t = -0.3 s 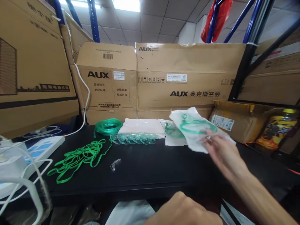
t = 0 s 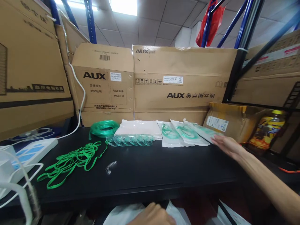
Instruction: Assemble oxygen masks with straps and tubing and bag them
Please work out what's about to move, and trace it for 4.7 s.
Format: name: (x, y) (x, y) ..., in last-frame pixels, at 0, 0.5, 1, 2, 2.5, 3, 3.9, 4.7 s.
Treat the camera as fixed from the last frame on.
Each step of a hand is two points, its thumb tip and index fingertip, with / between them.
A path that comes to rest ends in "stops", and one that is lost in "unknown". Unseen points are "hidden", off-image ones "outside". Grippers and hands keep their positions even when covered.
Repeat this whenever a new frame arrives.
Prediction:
coil of green oxygen tubing: (207, 132) (207, 133) (207, 134) (207, 138) stops
clear green oxygen mask: (147, 141) (147, 141) (147, 141) (147, 141) (147, 162) stops
left hand: outside (162, 220)/outside (159, 214)/(162, 216) (154, 210)/(158, 209) (127, 165)/(122, 173) (117, 160)/(115, 165) (88, 174)/(91, 173) (126, 158)/(129, 157)
right hand: (212, 133)/(214, 134) (208, 131)/(208, 131) unknown

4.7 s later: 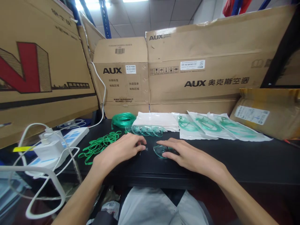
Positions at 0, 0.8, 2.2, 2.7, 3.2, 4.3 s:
clear green oxygen mask: (162, 151) (163, 149) (165, 148) (165, 147) (168, 138) (170, 131)
small metal nose clip: (146, 149) (153, 151) (159, 145) (161, 140) (163, 135) (167, 127)
left hand: (144, 146)/(146, 145) (150, 150)/(151, 153) (160, 146)/(159, 146) (161, 147)/(166, 142) (164, 134)/(167, 129) (165, 128)/(166, 126)
right hand: (164, 154)/(159, 142) (167, 153)/(163, 142) (166, 150)/(162, 142) (166, 149)/(162, 142) (170, 142)/(162, 130) (172, 129)/(171, 126)

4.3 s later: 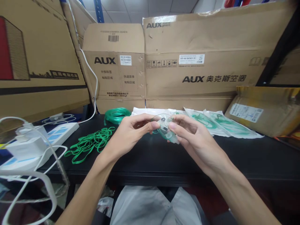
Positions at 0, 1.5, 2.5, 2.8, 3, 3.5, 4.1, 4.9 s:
clear green oxygen mask: (166, 128) (173, 129) (174, 129) (174, 130) (174, 130) (173, 132) (169, 134) (167, 135)
small metal nose clip: (164, 124) (168, 122) (171, 126) (171, 127) (171, 128) (173, 131) (169, 134) (167, 136)
left hand: (162, 125)/(162, 123) (164, 126)/(168, 118) (169, 129)/(169, 127) (169, 131)/(168, 130) (170, 130)/(165, 128) (172, 136)/(168, 132) (170, 135)/(168, 135) (171, 135)/(167, 138)
right hand: (169, 126)/(168, 122) (174, 120)/(172, 123) (172, 131)/(173, 127) (174, 133)/(174, 130) (174, 134)/(174, 131) (177, 130)/(176, 128) (171, 137)/(172, 134) (168, 137)/(171, 139)

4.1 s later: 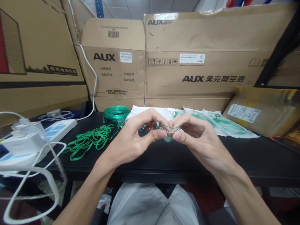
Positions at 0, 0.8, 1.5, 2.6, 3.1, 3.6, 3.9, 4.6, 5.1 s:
clear green oxygen mask: (169, 132) (167, 133) (163, 137) (160, 133) (159, 133) (159, 133) (167, 131) (183, 141) (181, 138)
small metal nose clip: (169, 132) (167, 134) (165, 134) (153, 129) (151, 130) (152, 130) (160, 128) (177, 139) hidden
green elastic strap: hidden hidden hidden (104, 141) (103, 142) (103, 112) (140, 129) (159, 143) (158, 143)
left hand: (170, 132)/(168, 132) (170, 133)/(167, 136) (162, 134)/(163, 135) (106, 140)/(107, 135) (109, 138)/(111, 135) (105, 101)/(105, 99) (145, 124)/(147, 124) (154, 148)/(155, 144) (149, 147)/(151, 147)
right hand: (171, 135)/(172, 132) (168, 135)/(170, 137) (164, 136)/(165, 136) (158, 135)/(153, 128) (158, 136)/(152, 128) (157, 136)/(151, 129) (165, 133)/(159, 127) (180, 139)/(175, 132) (169, 142)/(167, 145)

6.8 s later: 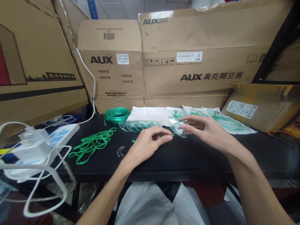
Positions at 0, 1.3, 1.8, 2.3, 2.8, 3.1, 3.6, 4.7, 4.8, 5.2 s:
clear green oxygen mask: (178, 126) (175, 128) (175, 128) (173, 131) (171, 129) (171, 129) (171, 133) (170, 136) (170, 136) (176, 145)
small metal nose clip: (178, 126) hidden (175, 130) (167, 124) (164, 123) (164, 123) (165, 127) hidden hidden (173, 146)
green elastic strap: (157, 139) (160, 141) (161, 143) (160, 144) (160, 144) (160, 144) (162, 143) (166, 145) stops
left hand: (173, 137)/(173, 137) (171, 135)/(171, 137) (172, 136)/(172, 135) (172, 135)/(172, 136) (172, 134)/(172, 135) (172, 135)/(172, 136) (170, 130)/(167, 143) (169, 132)/(165, 146) (167, 131)/(164, 145) (167, 141)/(166, 141)
right hand: (180, 127)/(177, 122) (177, 128)/(175, 124) (177, 127)/(175, 124) (174, 130)/(170, 123) (173, 132)/(173, 135) (171, 131)/(173, 135) (170, 132)/(171, 138) (171, 137)/(168, 126) (170, 141)/(166, 129) (177, 150)/(171, 142)

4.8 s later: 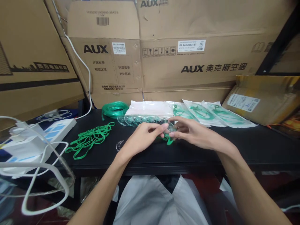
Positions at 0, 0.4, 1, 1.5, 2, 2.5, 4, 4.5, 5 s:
clear green oxygen mask: (170, 130) (176, 139) (173, 144) (171, 145) (169, 145) (166, 145) (172, 123) (171, 124) (172, 131)
small metal nose clip: hidden (174, 139) (169, 144) (166, 144) (163, 144) (159, 146) hidden hidden hidden
green elastic strap: (168, 140) (167, 140) (166, 139) (170, 133) (169, 130) (162, 134) (157, 132) (157, 134) (156, 142)
left hand: (167, 124)/(164, 139) (166, 135)/(166, 135) (165, 140)/(165, 142) (162, 140)/(164, 141) (162, 137)/(163, 139) (167, 124)/(169, 127) (163, 120)/(163, 122) (164, 121)/(164, 125) (168, 124)/(168, 129)
right hand: (170, 135)/(165, 123) (178, 144)/(170, 136) (174, 133)/(172, 134) (172, 124)/(172, 128) (173, 119)/(173, 122) (167, 124)/(163, 125) (175, 129)/(172, 119) (173, 132)/(169, 120) (170, 123)/(169, 126)

